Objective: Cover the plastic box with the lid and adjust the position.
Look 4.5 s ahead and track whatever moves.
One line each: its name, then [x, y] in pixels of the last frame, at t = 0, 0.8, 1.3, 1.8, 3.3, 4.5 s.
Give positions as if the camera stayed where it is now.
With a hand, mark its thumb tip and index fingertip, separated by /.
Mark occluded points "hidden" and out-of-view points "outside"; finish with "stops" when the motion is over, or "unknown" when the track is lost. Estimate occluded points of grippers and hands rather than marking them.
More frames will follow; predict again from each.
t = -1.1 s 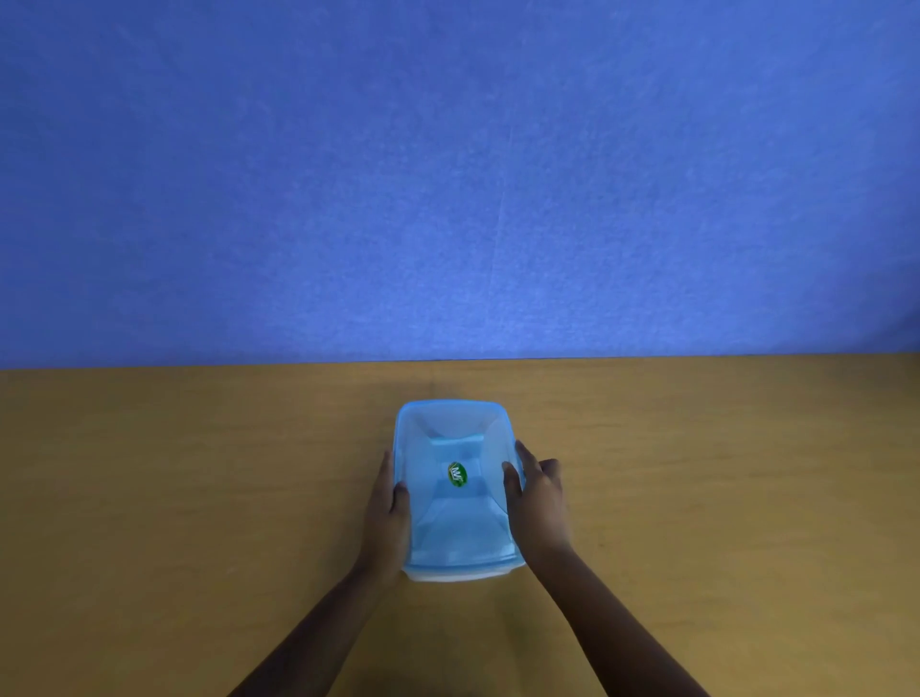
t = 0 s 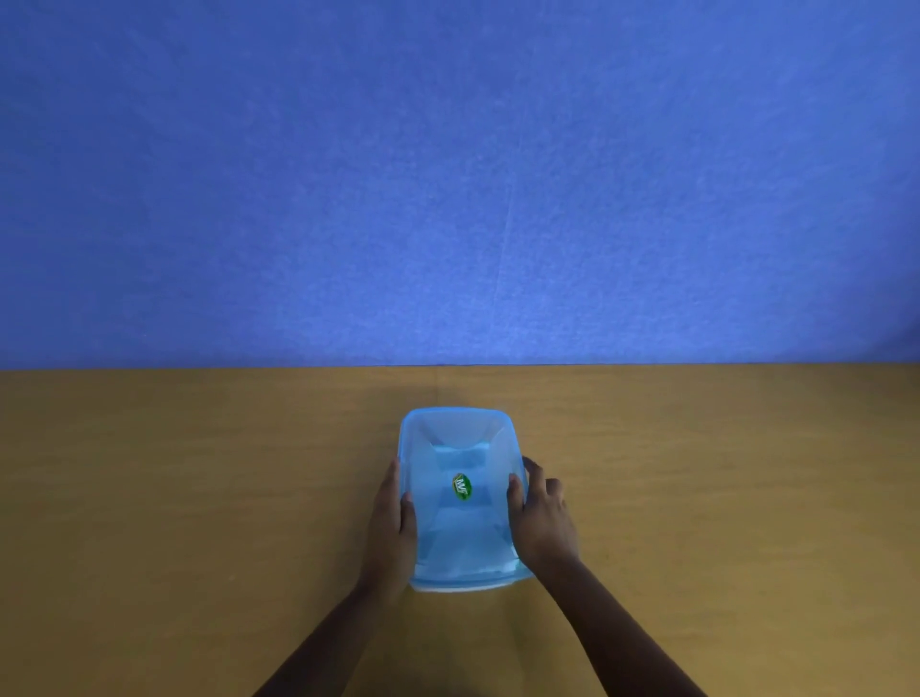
left hand: [404, 496]/[393, 459] [444, 433]/[425, 393] [445, 431]/[424, 392] [435, 426]/[421, 399] [415, 398]/[411, 416] [415, 397]/[415, 420]
right hand: [511, 474]/[522, 454] [459, 439]/[484, 403] [457, 440]/[483, 402] [456, 440]/[481, 404] [484, 395]/[500, 410] [495, 394]/[493, 417]

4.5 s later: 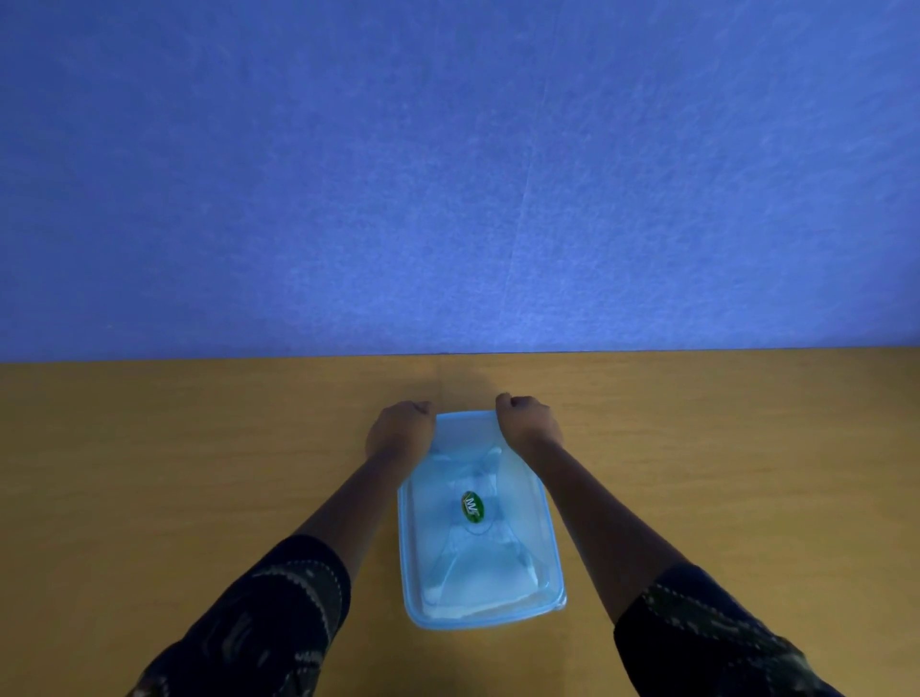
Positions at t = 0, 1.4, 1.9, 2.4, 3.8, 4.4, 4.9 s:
translucent blue lid with green sticker: [476, 516] [471, 519] [466, 516] [385, 477] [302, 402] [301, 395] [302, 392]
clear plastic box: [476, 525] [471, 530] [465, 529] [388, 495] [308, 418] [307, 412] [308, 408]
left hand: [416, 400]/[416, 422] [401, 526]/[392, 554] [402, 531]/[394, 564] [323, 514]/[320, 549] [241, 445]/[250, 457] [240, 440]/[236, 444] [242, 435]/[237, 440]
right hand: [507, 395]/[504, 418] [524, 490]/[535, 520] [520, 535]/[539, 568] [440, 494]/[458, 521] [359, 452]/[373, 428] [351, 466]/[356, 424] [354, 462]/[351, 422]

